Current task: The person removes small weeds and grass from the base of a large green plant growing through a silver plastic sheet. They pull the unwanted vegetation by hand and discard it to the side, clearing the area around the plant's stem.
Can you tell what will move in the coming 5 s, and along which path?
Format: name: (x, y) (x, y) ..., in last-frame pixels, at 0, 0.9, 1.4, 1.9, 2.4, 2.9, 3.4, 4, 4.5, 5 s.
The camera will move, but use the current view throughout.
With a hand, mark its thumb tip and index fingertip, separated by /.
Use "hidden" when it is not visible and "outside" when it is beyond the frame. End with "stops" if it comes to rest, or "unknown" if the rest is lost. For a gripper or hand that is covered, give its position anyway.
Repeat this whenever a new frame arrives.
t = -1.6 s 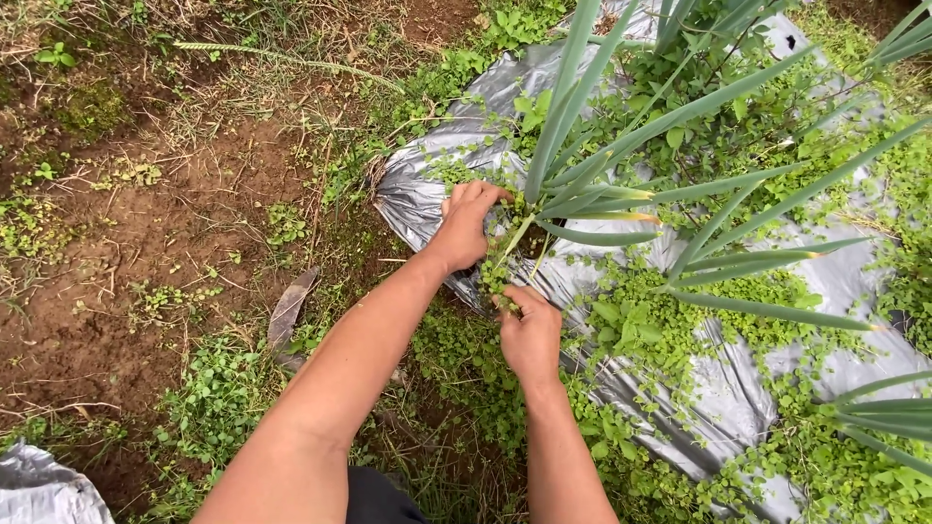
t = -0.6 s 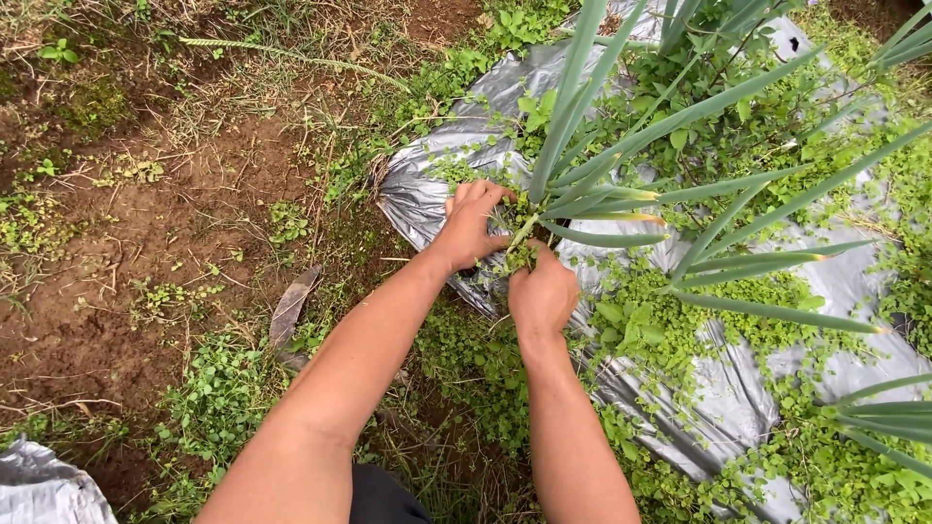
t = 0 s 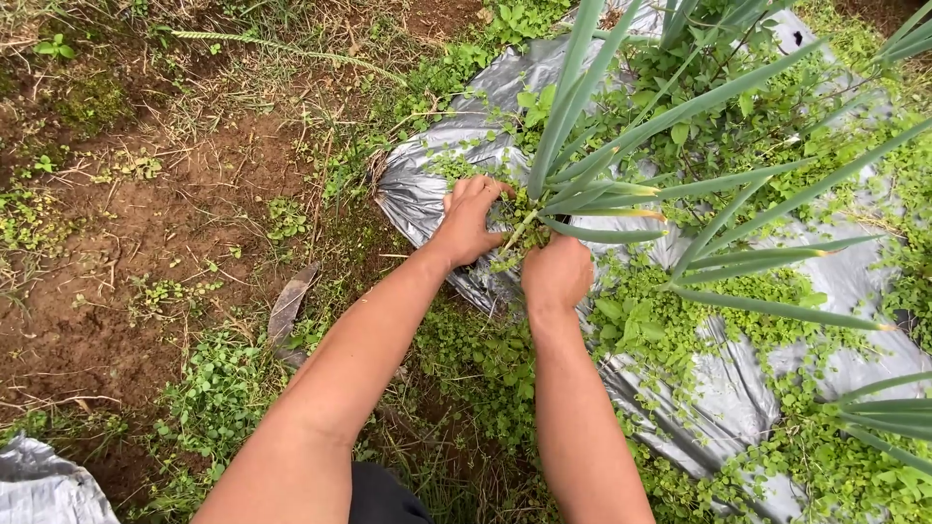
clump of small green weeds: (515, 253) (530, 317) (444, 391) hidden hidden hidden hidden hidden hidden hidden
left hand: (506, 236)/(512, 197) (503, 236)/(513, 198) (509, 235)/(518, 200) (522, 203)/(523, 176) (532, 191)/(544, 178) (537, 196)/(551, 174) (522, 194)/(532, 192) (506, 206)/(512, 201) (523, 204)/(508, 217) (519, 202)/(500, 221)
right hand: (537, 253)/(546, 245) (545, 335)/(523, 311) (456, 373)/(427, 334) (570, 222)/(574, 215) (581, 204)/(577, 193) (572, 218)/(568, 191) (557, 204)/(562, 206) (551, 209)/(565, 225) (575, 237)/(595, 232) (517, 230)/(520, 201)

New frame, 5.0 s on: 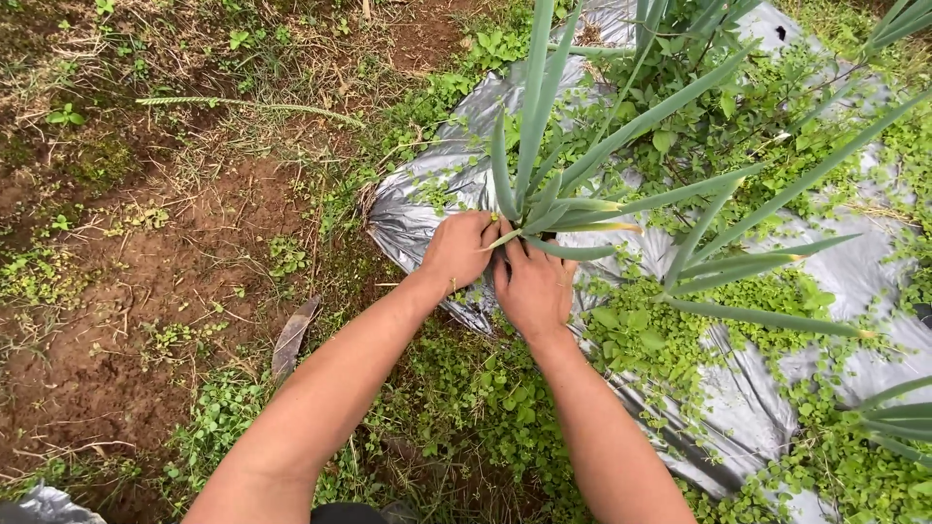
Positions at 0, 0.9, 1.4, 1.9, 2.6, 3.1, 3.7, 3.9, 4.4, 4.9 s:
tuft of small-leaved green weeds: (434, 194) (429, 203) (454, 187) (444, 191) (383, 182) (418, 188) (398, 190) (403, 200) (426, 198) (379, 181)
left hand: (499, 225)/(483, 245) (437, 228)/(423, 214) (451, 200)/(445, 187) (419, 204)/(432, 189) (381, 185)/(364, 171) (425, 200)/(417, 196) (388, 172)/(401, 177) (407, 199)/(395, 195) (432, 202)/(423, 197) (377, 171)/(376, 174)
right hand: (500, 253)/(500, 225) (462, 304)/(447, 284) (453, 221)/(447, 178) (445, 204)/(441, 177) (439, 205)/(440, 178) (430, 200)/(427, 186) (427, 205)/(431, 191) (437, 210)/(435, 179) (448, 211)/(437, 183) (427, 208)/(438, 178)

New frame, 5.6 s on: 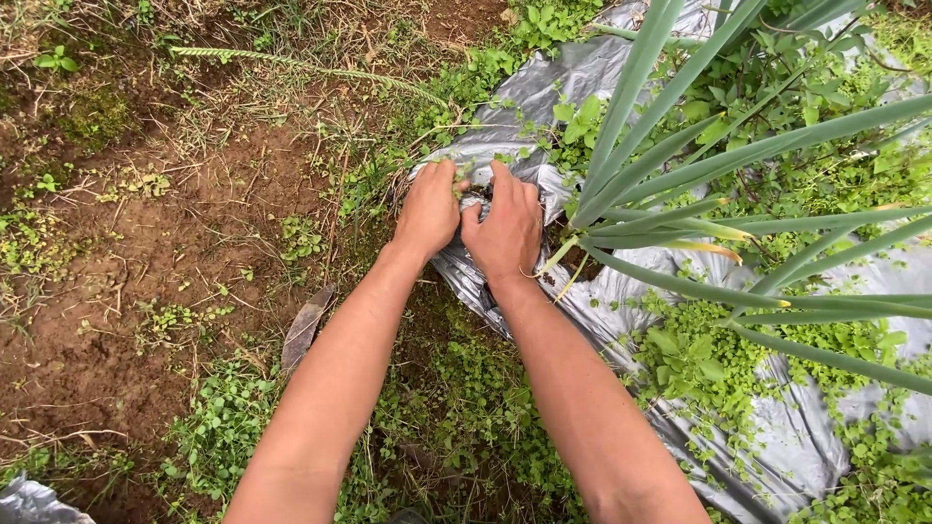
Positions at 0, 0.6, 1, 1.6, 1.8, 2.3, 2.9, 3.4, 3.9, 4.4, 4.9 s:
tuft of small-leaved green weeds: (460, 175) (462, 183) (447, 173) (469, 186) (465, 181) (427, 175) (470, 179) (438, 166) (376, 307) hidden hidden
left hand: (446, 197)/(453, 182) (476, 191)/(472, 188) (464, 171)/(462, 175) (461, 186)/(464, 188) (457, 186)/(457, 182) (428, 160)/(429, 162) (485, 199)/(463, 197) (456, 164)/(455, 167) (386, 314)/(390, 323) (491, 285)/(500, 260) (523, 322)/(517, 293)
right hand: (478, 209)/(494, 166) (485, 212)/(494, 166) (485, 213)/(493, 167) (485, 212)/(493, 168) (485, 214)/(494, 167) (482, 210)/(493, 167) (483, 212)/(492, 166) (479, 212)/(487, 169) (409, 363)/(390, 326) (512, 299)/(509, 284) (507, 391)/(497, 385)

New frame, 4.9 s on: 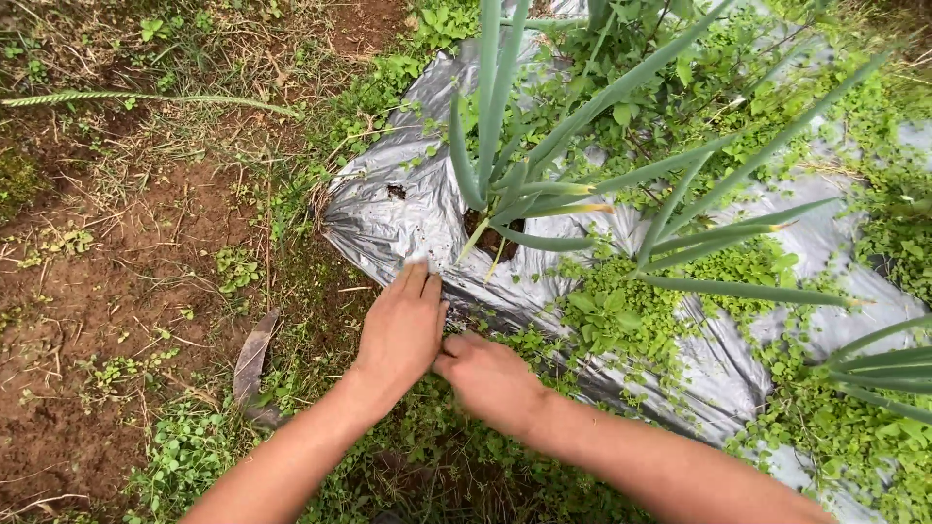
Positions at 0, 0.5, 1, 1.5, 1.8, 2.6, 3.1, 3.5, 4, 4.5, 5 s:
bunch of leafy green weeds: hidden (599, 259) (600, 323) hidden hidden hidden hidden hidden hidden hidden hidden
small green weed sprigs: hidden hidden hidden hidden hidden hidden hidden hidden (518, 186) (542, 173) (542, 169)
left hand: (445, 305)/(438, 280) (563, 305)/(565, 285) (592, 322)/(600, 270) (568, 269)/(580, 228) (558, 256)/(557, 221) (534, 254)/(537, 209) (524, 264)/(540, 212) (530, 260)/(536, 210) (514, 279)/(532, 217) stops
right hand: (447, 375)/(439, 371) (574, 315)/(560, 285) (627, 319)/(614, 311) (611, 291)/(592, 275) (590, 261)/(577, 244) (521, 198)/(526, 167) (539, 185)/(525, 181) (520, 200)/(508, 193) (516, 191)/(511, 195) (547, 176)/(541, 173) (540, 189)/(523, 192)

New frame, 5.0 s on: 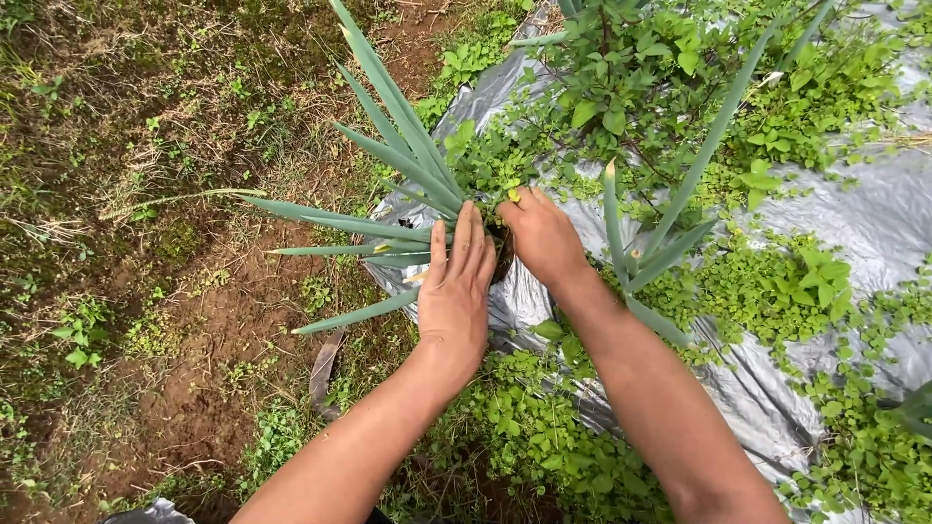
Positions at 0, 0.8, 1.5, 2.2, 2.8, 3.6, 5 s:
small green weed sprigs: (513, 194) (567, 189) hidden hidden hidden hidden hidden
left hand: (470, 304)/(488, 246) (464, 300)/(488, 248) (478, 294)/(491, 245) (476, 290)/(488, 243) (477, 294)/(491, 244) (486, 296)/(488, 244) (490, 299)/(490, 245)
right hand: (508, 214)/(499, 217) (544, 220)/(539, 203) (503, 254)/(533, 209) (517, 296)/(503, 300) (509, 262)/(505, 236) (490, 213)/(480, 221) (502, 225)/(502, 229)

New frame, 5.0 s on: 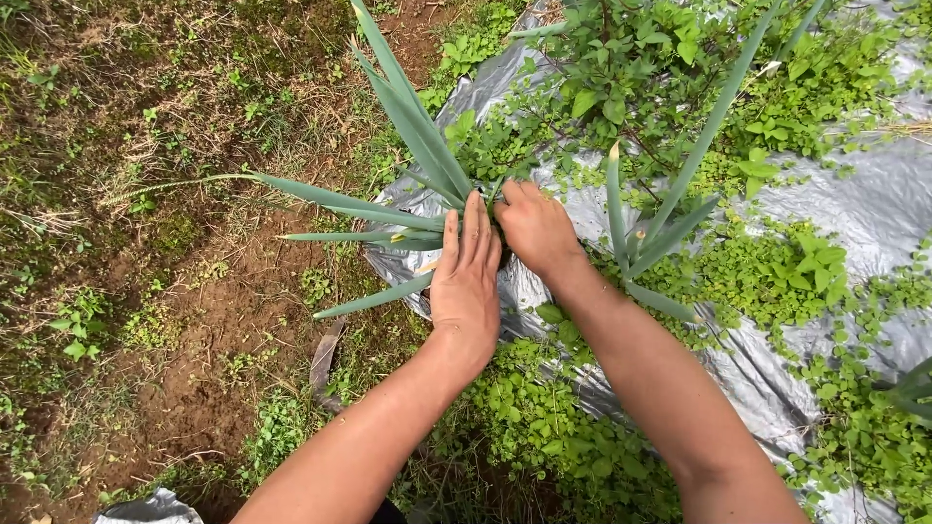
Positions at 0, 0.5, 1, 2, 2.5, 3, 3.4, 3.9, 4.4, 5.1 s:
small green weed sprigs: hidden (520, 254) (509, 241) (507, 298) (436, 310) hidden hidden hidden (444, 324) hidden
left hand: (495, 287)/(495, 234) (503, 292)/(500, 233) (498, 290)/(500, 237) (485, 373)/(473, 351) (443, 268)/(457, 289) (410, 283)/(407, 296) (445, 295)/(450, 302) (450, 293)/(456, 294) (467, 296)/(464, 325) (437, 289)/(438, 290)
right hand: (505, 215)/(505, 218) (527, 274)/(532, 255) (512, 256)/(513, 229) (519, 313)/(514, 311) (425, 322)/(426, 295) (496, 253)/(494, 241) (496, 244)/(500, 242) (506, 241)/(515, 244) (499, 276)/(494, 282) (457, 300)/(454, 288)

